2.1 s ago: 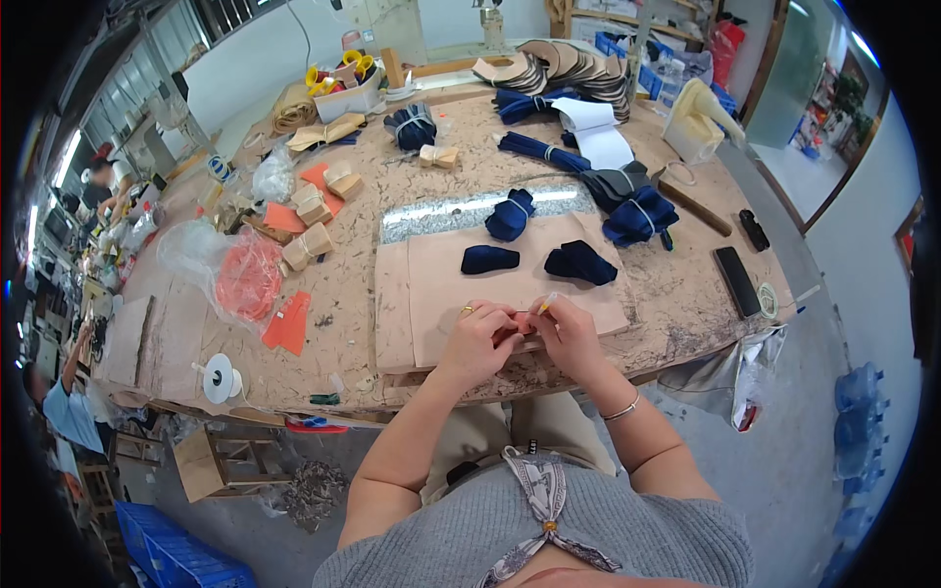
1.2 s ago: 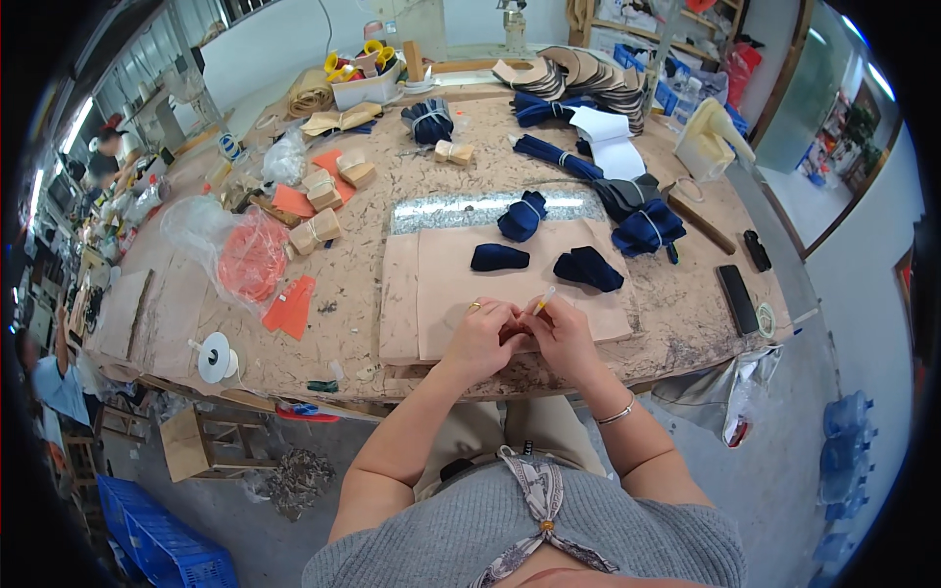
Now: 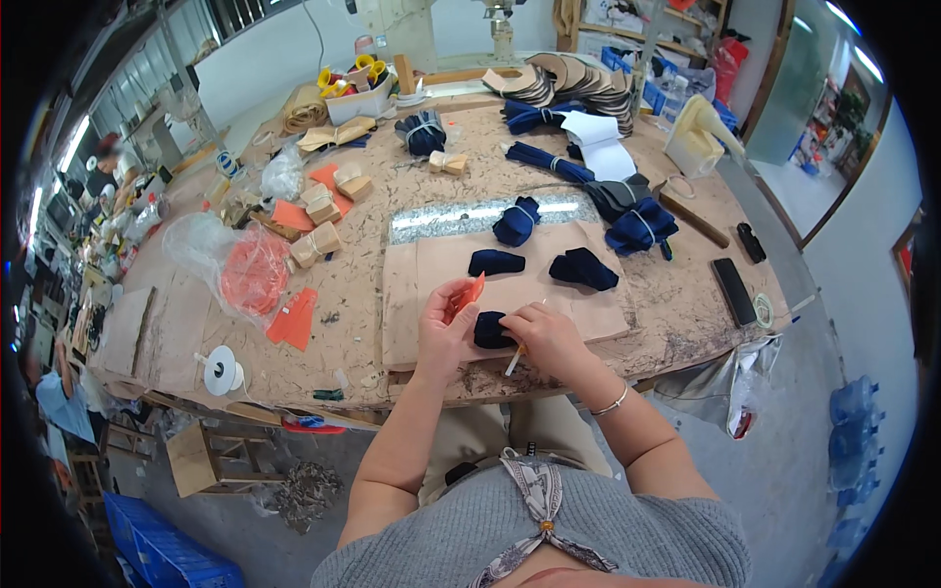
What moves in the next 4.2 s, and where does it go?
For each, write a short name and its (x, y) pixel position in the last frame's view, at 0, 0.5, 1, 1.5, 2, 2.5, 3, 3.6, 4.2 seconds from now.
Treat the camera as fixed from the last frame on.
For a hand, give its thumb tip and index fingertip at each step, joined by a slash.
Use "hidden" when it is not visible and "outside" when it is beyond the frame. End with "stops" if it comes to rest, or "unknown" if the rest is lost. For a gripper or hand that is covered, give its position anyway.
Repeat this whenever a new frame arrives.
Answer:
white and yellow marking pen: (516, 357) (639, 300) (616, 318) (581, 302) (549, 313) (538, 315) (533, 348) (590, 295) (580, 304)
small orange template: (466, 297) (522, 339) (506, 321) (515, 330) (518, 327) (506, 331) (461, 301) (494, 323) (519, 328)
navy fabric piece: (494, 329) (582, 263) (582, 263) (582, 263) hidden hidden hidden hidden hidden
navy fabric piece: hidden (528, 327) (528, 327) (527, 322) (521, 317) (513, 317) (495, 335) (565, 258) (581, 254)
left hand: (475, 305)/(466, 281) (516, 353)/(520, 342) (508, 336)/(507, 321) (515, 343)/(515, 331) (514, 342)/(513, 333) (515, 343)/(508, 334) (468, 309)/(461, 291) (496, 332)/(494, 317) (519, 345)/(519, 332)
right hand: (515, 337)/(506, 320) (620, 277)/(611, 291) (581, 305)/(579, 302) (565, 300)/(557, 314) (534, 320)/(539, 323) (520, 325)/(524, 327) (518, 342)/(519, 334) (580, 270)/(580, 260) (563, 305)/(557, 307)

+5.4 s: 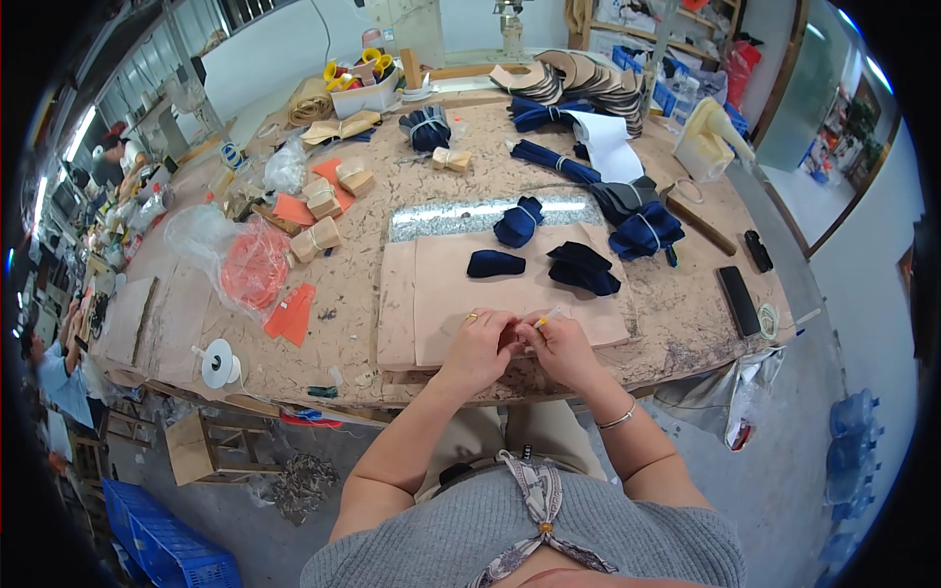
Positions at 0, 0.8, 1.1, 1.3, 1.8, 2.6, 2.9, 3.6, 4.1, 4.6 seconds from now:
white and yellow marking pen: (541, 320) (523, 349) (592, 280) (587, 315) (580, 317) (563, 297) (554, 304) (542, 319) (536, 338) (527, 340)
small orange template: hidden (459, 304) (488, 318) (517, 328) (521, 328) (526, 323) (526, 324) (490, 313) (465, 305) (445, 304)
navy fabric piece: hidden (492, 335) (572, 254) (584, 258) hidden hidden hidden hidden hidden hidden
navy fabric piece: hidden hidden (515, 332) (531, 328) (531, 321) hidden hidden hidden (500, 342) (505, 329)
left hand: (514, 346)/(512, 321) (466, 314)/(459, 291) (496, 328)/(492, 310) (516, 339)/(517, 328) (521, 341)/(520, 330) (521, 341)/(522, 330) (521, 338)/(522, 330) (515, 340)/(517, 314) (475, 318)/(459, 277) (451, 314)/(433, 277)
right hand: (519, 328)/(522, 331) (509, 346)/(509, 336) (588, 261)/(588, 253) (568, 303)/(568, 290) (554, 313)/(554, 310) (535, 313)/(540, 320) (531, 319)/(537, 323) (523, 325)/(522, 321) (516, 328)/(517, 310) (530, 314)/(522, 306)

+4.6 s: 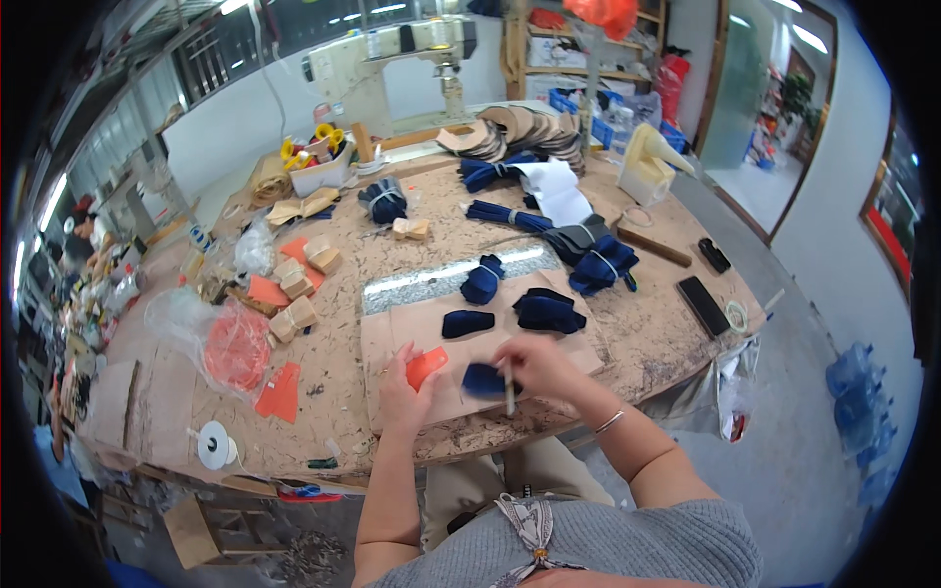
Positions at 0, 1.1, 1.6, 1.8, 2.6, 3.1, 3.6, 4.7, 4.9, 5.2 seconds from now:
white and yellow marking pen: (509, 387) (532, 385) (552, 370) (527, 329) (498, 339) (503, 336) (474, 350) (537, 337) (549, 347) (556, 337)
small orange template: (426, 366) (482, 359) (483, 358) (484, 356) hidden hidden (416, 337) (429, 322) stops
stack of navy fabric pieces: (548, 312) (548, 312) (548, 312) (548, 312) (548, 312) (548, 312) (548, 312) (536, 335) stops
navy fabric piece: (468, 323) (489, 352) hidden hidden hidden hidden (446, 359) hidden hidden hidden
left hand: (434, 375)/(411, 342) (483, 373)/(485, 361) (481, 370)/(483, 357) (479, 371)/(481, 357) (480, 369)/(478, 342) (482, 368)/(479, 338) (425, 343)/(410, 322) (530, 360)/(537, 307) (531, 358)/(531, 315) (532, 359)/(533, 319)
right hand: (507, 363)/(498, 356) (519, 380)/(523, 370) (521, 362)/(519, 349) (503, 349)/(501, 342) (484, 351)/(484, 345) (490, 349)/(487, 341) (472, 354)/(474, 345) (539, 355)/(541, 314) (540, 355)/(550, 314) (542, 355)/(551, 308)

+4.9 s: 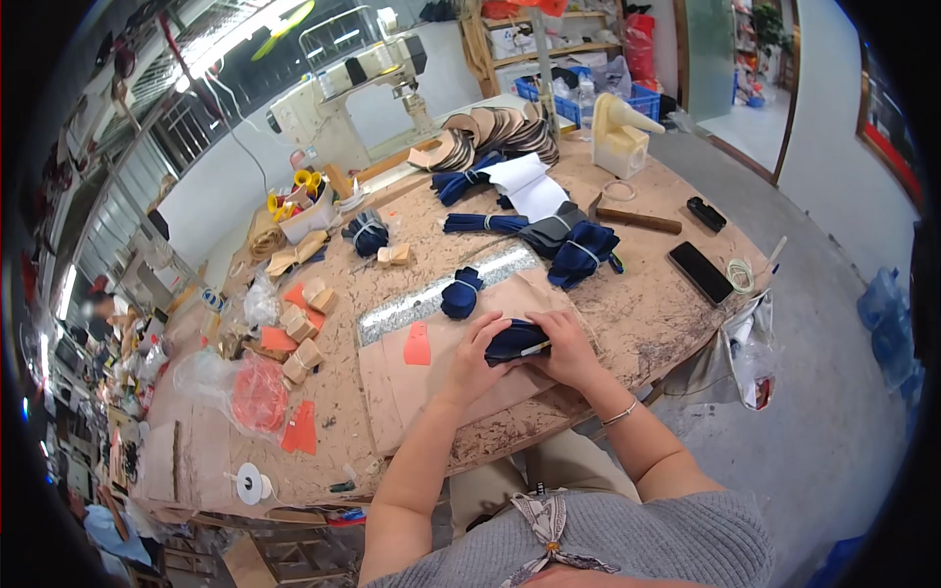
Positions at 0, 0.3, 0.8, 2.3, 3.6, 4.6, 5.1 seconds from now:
white and yellow marking pen: (535, 348) (540, 337) (534, 350) hidden hidden (466, 301) (499, 247)
stack of navy fabric pieces: (516, 341) (518, 336) (518, 344) (507, 349) (448, 286) (450, 287) (462, 287)
left hand: (519, 363)/(508, 322) (521, 363)/(511, 326) (522, 362)/(509, 308) (497, 367)/(496, 342) (449, 289)/(442, 280) (455, 299)/(447, 283) (463, 314)/(469, 287)
right hand: (528, 358)/(529, 316) (529, 358)/(530, 310) (517, 367)/(514, 323) (511, 341)/(507, 331) (466, 283)/(472, 290) (467, 301)/(456, 301) (479, 266)/(466, 254)

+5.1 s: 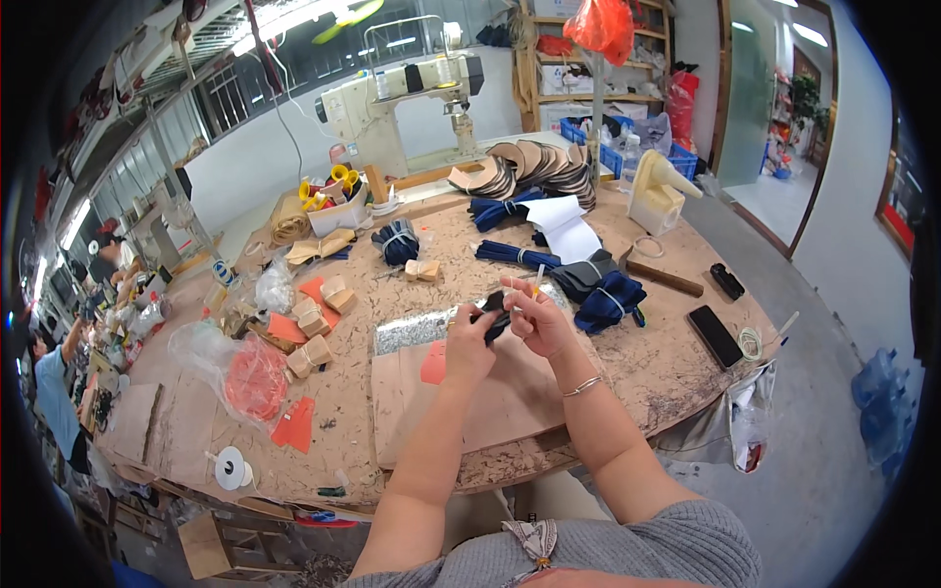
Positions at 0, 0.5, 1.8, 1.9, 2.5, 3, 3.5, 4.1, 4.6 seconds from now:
grey and navy fabric bundle: (396, 243) (396, 243) (397, 230) (400, 233) (476, 357) (489, 355) (495, 354) (489, 347) (516, 358)
white elastic band: hidden hidden (402, 220) (405, 230) (497, 357) (493, 352) (498, 349) (476, 352) (503, 358)
left hand: (485, 342)/(497, 316) (495, 325)/(481, 307) (456, 330)/(447, 315) (433, 315)/(422, 307) (483, 385)/(446, 324) (496, 390)/(471, 327) (494, 392)/(475, 329) (486, 385)/(461, 331) (489, 386)/(495, 330)
right hand: (515, 298)/(502, 284) (498, 310)/(504, 290) (404, 232)/(419, 224) (409, 236)/(420, 223) (480, 336)/(495, 329) (492, 349)/(497, 347) (500, 352)/(506, 355) (569, 295)/(570, 311) (551, 283)/(549, 295)

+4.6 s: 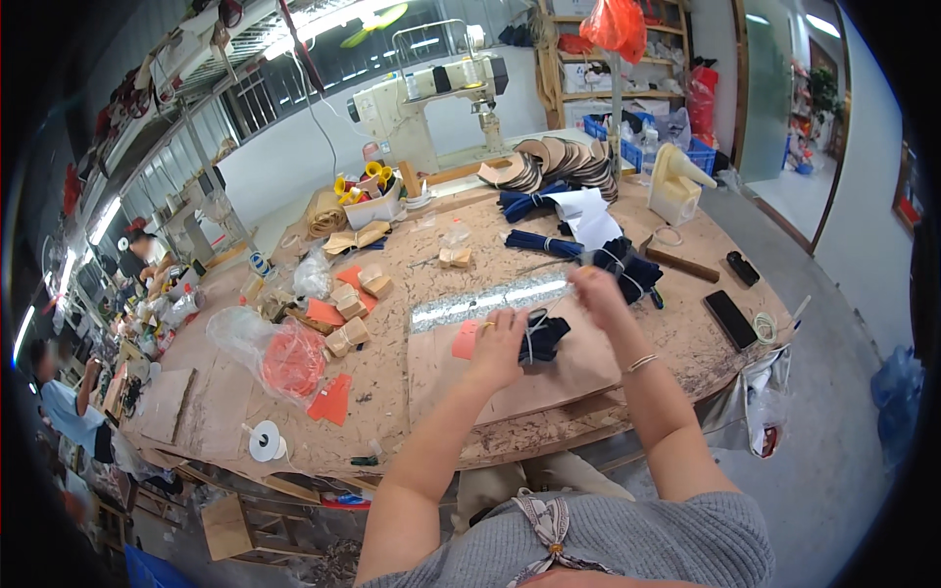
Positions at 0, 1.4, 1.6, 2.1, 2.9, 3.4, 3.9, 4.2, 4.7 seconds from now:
white and yellow marking pen: hidden hidden (619, 271) (635, 299) (677, 231) (657, 261) (628, 300) (605, 330) (522, 374)
grey and navy fabric bundle: (541, 337) (521, 342) (505, 317) (457, 293) (473, 304) stops
blue fabric piece: hidden hidden hidden (649, 218) (649, 218) (649, 222) (623, 218) (580, 333) (571, 338)
grey and navy fabric piece: hidden hidden (602, 311) (602, 311) (602, 311) (595, 275) (566, 267) (525, 309) (508, 352)
white elastic band: (529, 335) hidden hidden (611, 326) (609, 333) stops
left hand: (516, 362)/(521, 309) (503, 370)/(506, 314) (494, 347)/(485, 293) (532, 319)/(512, 264) (606, 323)/(611, 308) (600, 328)/(605, 307) (578, 302)/(578, 287) (515, 346)/(516, 326) (504, 372)/(512, 361)
right hand: (573, 265)/(572, 277) (632, 246)/(631, 261) (608, 280)/(610, 292) (617, 306)/(615, 317) (674, 236)/(681, 243) (654, 227)/(664, 222) (633, 225)/(638, 226) (592, 331)/(602, 316) (521, 389)/(522, 368)

